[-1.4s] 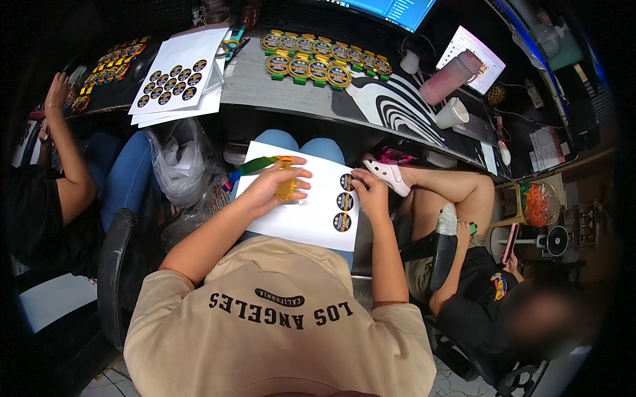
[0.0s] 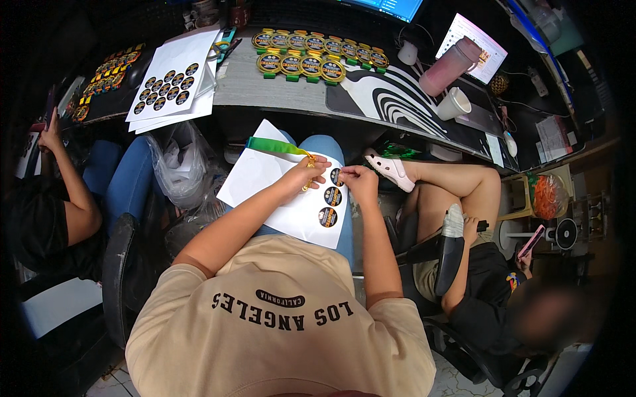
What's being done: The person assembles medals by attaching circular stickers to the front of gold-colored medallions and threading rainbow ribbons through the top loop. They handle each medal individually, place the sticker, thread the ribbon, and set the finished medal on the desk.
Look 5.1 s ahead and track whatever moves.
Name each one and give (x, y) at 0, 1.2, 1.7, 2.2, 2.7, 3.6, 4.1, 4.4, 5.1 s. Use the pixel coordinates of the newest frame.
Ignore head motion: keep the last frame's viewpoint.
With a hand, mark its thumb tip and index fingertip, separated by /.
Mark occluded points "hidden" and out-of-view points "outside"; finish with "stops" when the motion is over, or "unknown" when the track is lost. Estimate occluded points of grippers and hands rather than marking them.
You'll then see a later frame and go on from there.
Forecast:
gold medal with rainbow ribbon: (308, 174) (309, 175) (305, 168) (291, 170) (286, 174) (286, 175) (288, 177) (287, 177) (287, 170)
round black champion sticker: (337, 177) (337, 177) (358, 163) (290, 177) (275, 178) (275, 179) (276, 182) (276, 181) (276, 175)
left hand: (323, 168)/(327, 163) (323, 166)/(326, 163) (298, 136)/(323, 149) (271, 123)/(318, 140) (267, 129)/(316, 143) (266, 127)/(317, 143) (270, 135)/(319, 146) (268, 136)/(316, 144) (262, 128)/(312, 135)
right hand: (340, 176)/(344, 170) (342, 176)/(345, 174) (369, 171)/(369, 168) (316, 179)/(329, 164) (307, 182)/(324, 167) (306, 183)/(323, 169) (305, 181)/(321, 170) (305, 180)/(319, 172) (276, 216)/(276, 189)

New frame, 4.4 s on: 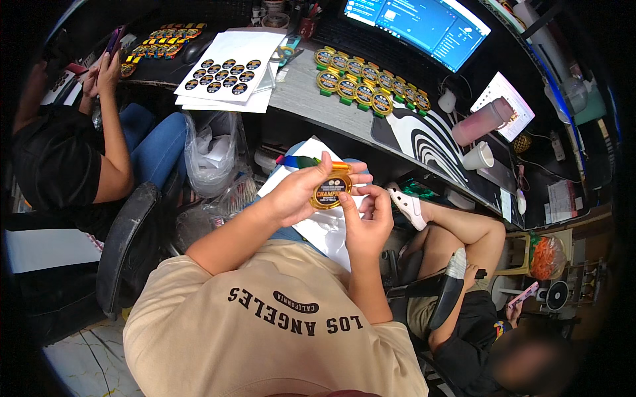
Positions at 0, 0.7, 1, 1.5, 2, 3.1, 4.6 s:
gold medal with rainbow ribbon: (330, 191) (331, 185) (331, 184) (336, 189) (314, 207) (338, 242) (280, 240)
round black champion sticker: (330, 192) (331, 186) (331, 185) (335, 189) (313, 208) hidden hidden
left hand: (326, 150)/(361, 167) (318, 140)/(360, 159) (317, 138)/(360, 157) (322, 142)/(364, 165) (324, 163)/(351, 208) (396, 132)/(419, 179) (408, 113)/(409, 146)
right hand: (343, 197)/(358, 193) (311, 223)/(319, 199) (334, 206)/(344, 183) (331, 201)/(341, 177) (381, 186)/(318, 193) (527, 40)/(488, 6) (393, 156)/(397, 159)

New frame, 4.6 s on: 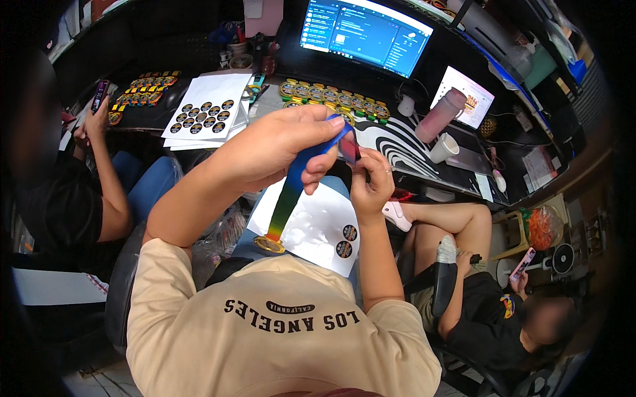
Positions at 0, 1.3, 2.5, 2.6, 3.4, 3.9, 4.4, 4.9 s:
gold medal with rainbow ribbon: (269, 243) (310, 211) (350, 219) (329, 240) (333, 187) (334, 182) (364, 132) (359, 126)
round black champion sticker: hidden (310, 212) (328, 238) (329, 240) (332, 188) (333, 182) (364, 132) (359, 126)
left hand: (342, 116)/(351, 141) (351, 138)/(358, 109) (319, 169)/(337, 199) (319, 174)/(337, 198) (327, 195)/(339, 166) (331, 186)/(340, 171) (358, 163)/(360, 149) (371, 158)/(364, 140)
right hand: (357, 161)/(359, 162) (321, 194)/(322, 185) (365, 200)/(370, 202) (364, 202)/(376, 211) (343, 184)/(355, 161) (343, 180)/(353, 162) (369, 133)/(376, 129) (364, 125)/(368, 121)

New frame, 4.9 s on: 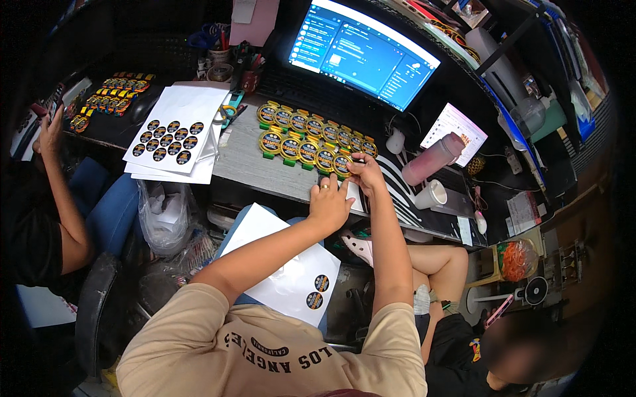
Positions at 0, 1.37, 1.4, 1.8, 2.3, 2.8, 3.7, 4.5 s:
white sticker sheet with few stickers: (283, 266) (283, 266) (283, 266) (283, 268) (279, 262) (273, 247) (281, 252) (273, 270)
gold medal with rainbow ribbon: hidden hidden hidden hidden hidden hidden (257, 324) (254, 260)
left hand: (352, 201)/(346, 180) (336, 198)/(331, 182) (336, 197)/(331, 181) (289, 259)/(302, 237) (244, 296)/(272, 290) (241, 273)/(253, 264) (252, 280)/(260, 276) (260, 250)/(270, 242)
right hand: (348, 162)/(352, 156) (346, 165)/(350, 161) (346, 165)/(350, 160) (351, 221)/(354, 217) (353, 278)/(358, 273) (331, 297)/(331, 294) (273, 324)/(270, 324) (322, 256)/(320, 247)

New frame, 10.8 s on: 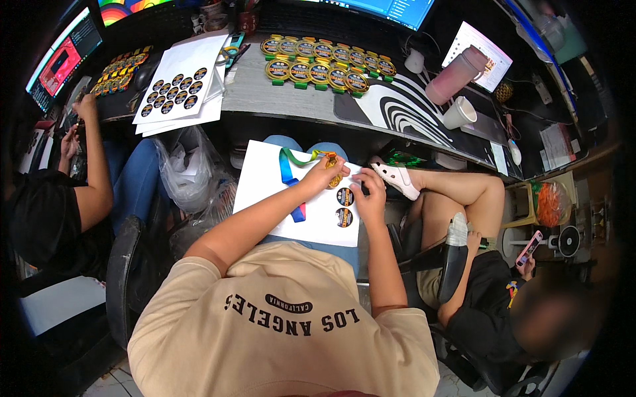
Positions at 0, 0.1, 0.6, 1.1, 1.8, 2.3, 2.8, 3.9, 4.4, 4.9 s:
white sticker sheet with few stickers: (297, 194) (297, 192) (297, 183) (298, 180) (298, 179) (297, 177) (295, 182) (315, 185) (316, 174) (312, 186)
gold medal with rainbow ribbon: (333, 172) (334, 169) (331, 169) (332, 166) (332, 166) (332, 166) (332, 166) (279, 236) (277, 203) (279, 164)
left hand: (341, 160)/(342, 162) (340, 156)/(344, 161) (340, 159)/(343, 157) (341, 157)/(345, 157) (340, 157)/(343, 158) (341, 158)/(344, 159) (342, 158)/(344, 159) (284, 225)/(290, 221) (274, 195)/(303, 185) (294, 200)/(319, 201)
right hand: (351, 188)/(353, 179) (342, 197)/(342, 187) (345, 195)/(347, 186) (344, 193)/(348, 184) (348, 194)/(349, 189) (350, 193)/(350, 189) (344, 194)/(355, 174) (363, 195)/(365, 192) (358, 197)/(364, 185) (340, 219)/(340, 207)

